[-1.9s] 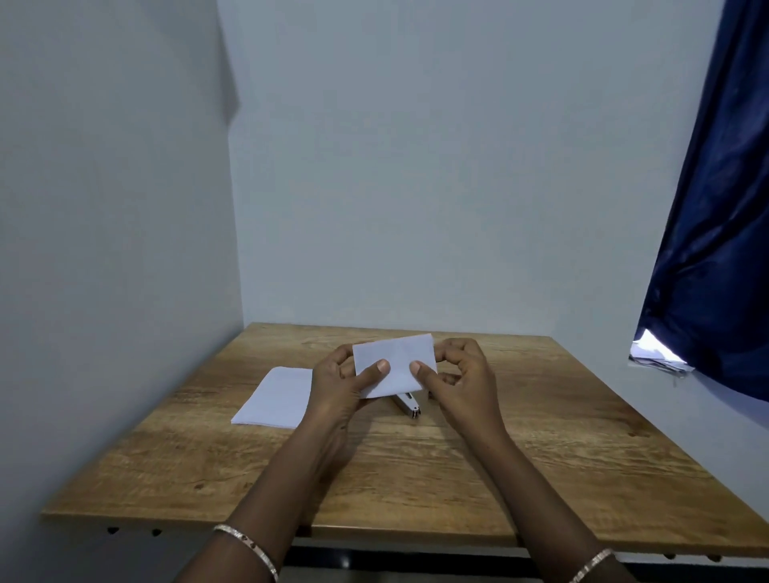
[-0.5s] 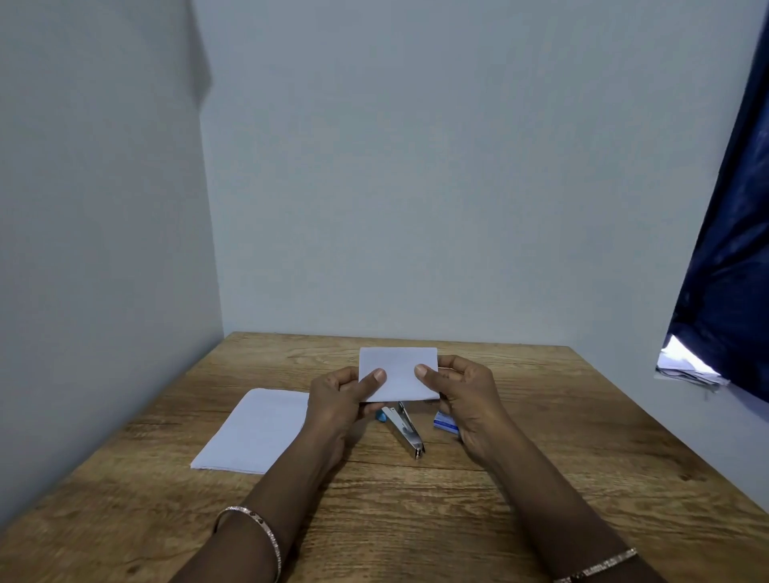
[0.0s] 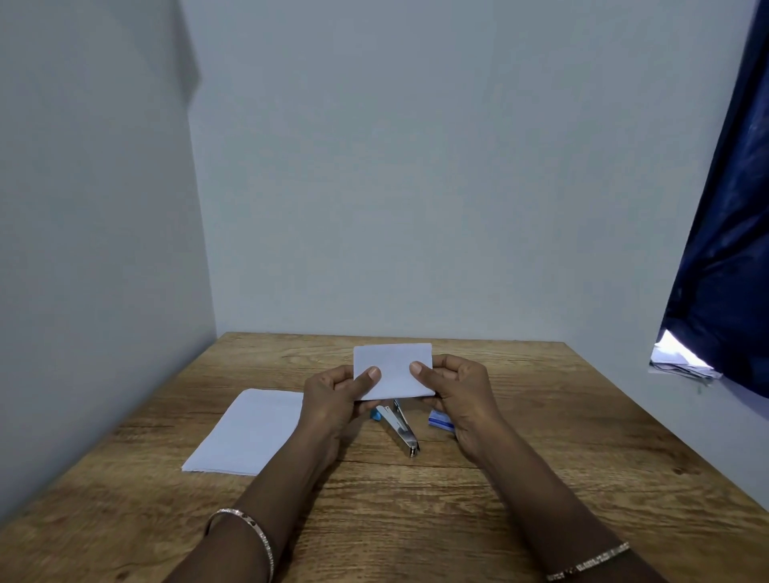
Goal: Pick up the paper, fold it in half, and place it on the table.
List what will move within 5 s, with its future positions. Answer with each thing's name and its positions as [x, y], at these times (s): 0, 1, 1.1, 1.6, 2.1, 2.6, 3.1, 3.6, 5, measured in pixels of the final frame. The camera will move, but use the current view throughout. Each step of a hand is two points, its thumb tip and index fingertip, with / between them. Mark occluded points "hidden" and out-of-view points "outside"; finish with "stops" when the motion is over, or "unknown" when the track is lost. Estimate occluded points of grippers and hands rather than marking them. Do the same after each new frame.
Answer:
small folded white paper: [393, 370] [394, 368] [394, 368] [393, 352] [397, 353] [394, 345] [400, 346] [404, 344] [397, 381]
left hand: [379, 370]/[376, 371] [400, 386]/[395, 383] [399, 384]/[395, 387] [392, 370]/[393, 383] [391, 369]/[397, 383] [385, 366]/[386, 381] [391, 367]/[392, 384] [386, 367]/[397, 381] [384, 368]/[384, 365]
right hand: [411, 366]/[416, 363] [413, 364]/[416, 360] [413, 363]/[416, 359] [400, 366]/[400, 363] [409, 365]/[403, 373] [422, 350]/[399, 366] [400, 370]/[399, 373] [434, 352]/[410, 365] [398, 368]/[399, 364]

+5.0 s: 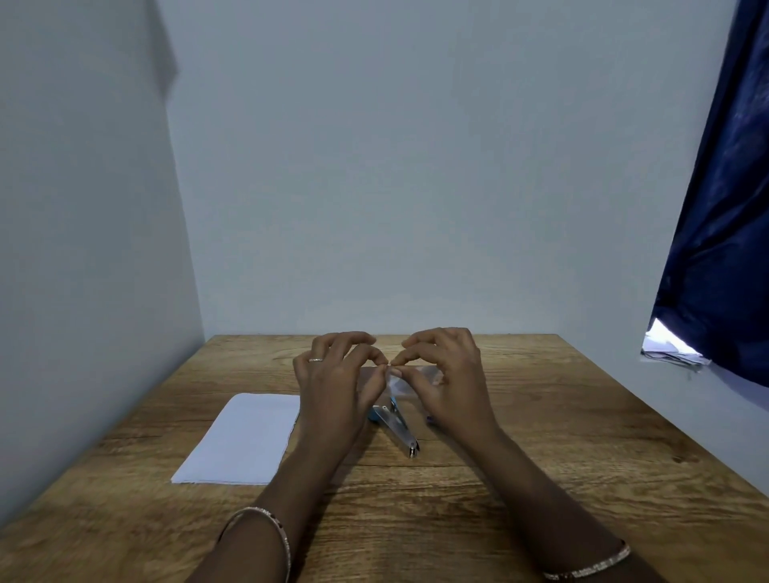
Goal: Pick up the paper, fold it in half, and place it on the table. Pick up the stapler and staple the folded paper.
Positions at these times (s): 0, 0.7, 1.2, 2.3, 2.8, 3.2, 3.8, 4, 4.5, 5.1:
small folded white paper: [394, 380] [414, 365] [384, 364] [364, 327] [381, 334] [388, 339] [392, 339] [392, 340] [382, 339] [383, 336]
metal stapler with blue tip: [395, 428] [395, 428] [395, 428] [393, 381] [396, 387] [397, 390] [404, 390] [402, 389] [416, 377] [405, 384]
left hand: [380, 368]/[380, 364] [353, 353]/[357, 357] [370, 357]/[378, 374] [359, 352]/[361, 348] [370, 355]/[370, 361] [373, 359]/[370, 368] [377, 362]/[373, 375] [376, 361]/[375, 360] [367, 361]/[368, 343] [375, 360]/[378, 350]
right hand: [394, 367]/[395, 363] [436, 347]/[434, 350] [417, 359]/[417, 359] [385, 385]/[387, 353] [384, 381]/[385, 362] [387, 384]/[388, 368] [392, 383]/[392, 372] [392, 381]/[392, 368] [413, 358]/[403, 356] [394, 370]/[386, 368]

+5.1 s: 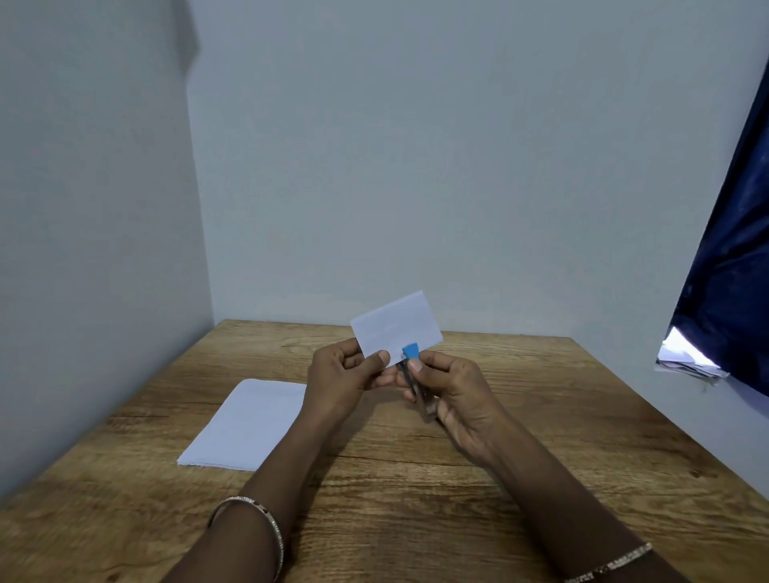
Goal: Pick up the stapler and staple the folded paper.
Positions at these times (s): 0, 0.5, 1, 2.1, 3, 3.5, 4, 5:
small folded white paper: [396, 329] [401, 330] [406, 334] [396, 332] [403, 336] [373, 321] [382, 331] [406, 374]
metal stapler with blue tip: [417, 379] [417, 379] [420, 384] [422, 378] [428, 380] [403, 408] [400, 426] [401, 428]
left hand: [387, 353]/[390, 342] [389, 353]/[391, 347] [393, 357]/[396, 352] [387, 354]/[387, 346] [393, 357]/[391, 350] [363, 344]/[348, 329] [367, 347]/[370, 334] [382, 347]/[391, 357]
right hand: [406, 364]/[397, 362] [409, 367]/[399, 363] [407, 372]/[402, 368] [413, 365]/[405, 357] [412, 371]/[411, 366] [385, 403]/[398, 376] [366, 416]/[393, 399] [425, 350]/[408, 333]

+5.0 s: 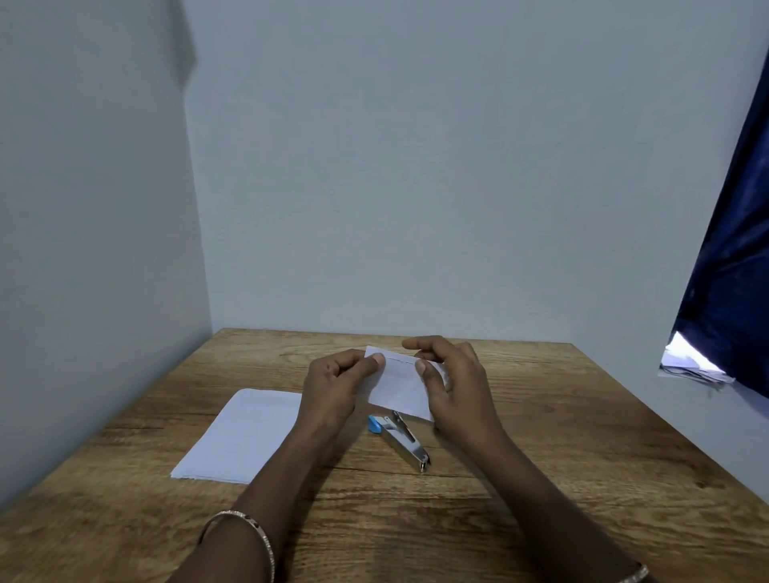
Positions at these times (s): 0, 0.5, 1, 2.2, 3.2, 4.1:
small folded white paper: [402, 383] [397, 389] [405, 363] [330, 424] [326, 456] [337, 455]
left hand: [378, 356]/[387, 367] [390, 361]/[389, 363] [344, 332]/[351, 363] [316, 425]/[302, 448] [305, 427]/[304, 426] [335, 435]/[320, 420]
right hand: [422, 359]/[404, 342] [412, 363]/[405, 346] [422, 362]/[421, 360] [367, 389]/[359, 378] [376, 395]/[360, 388] [406, 447]/[410, 447]

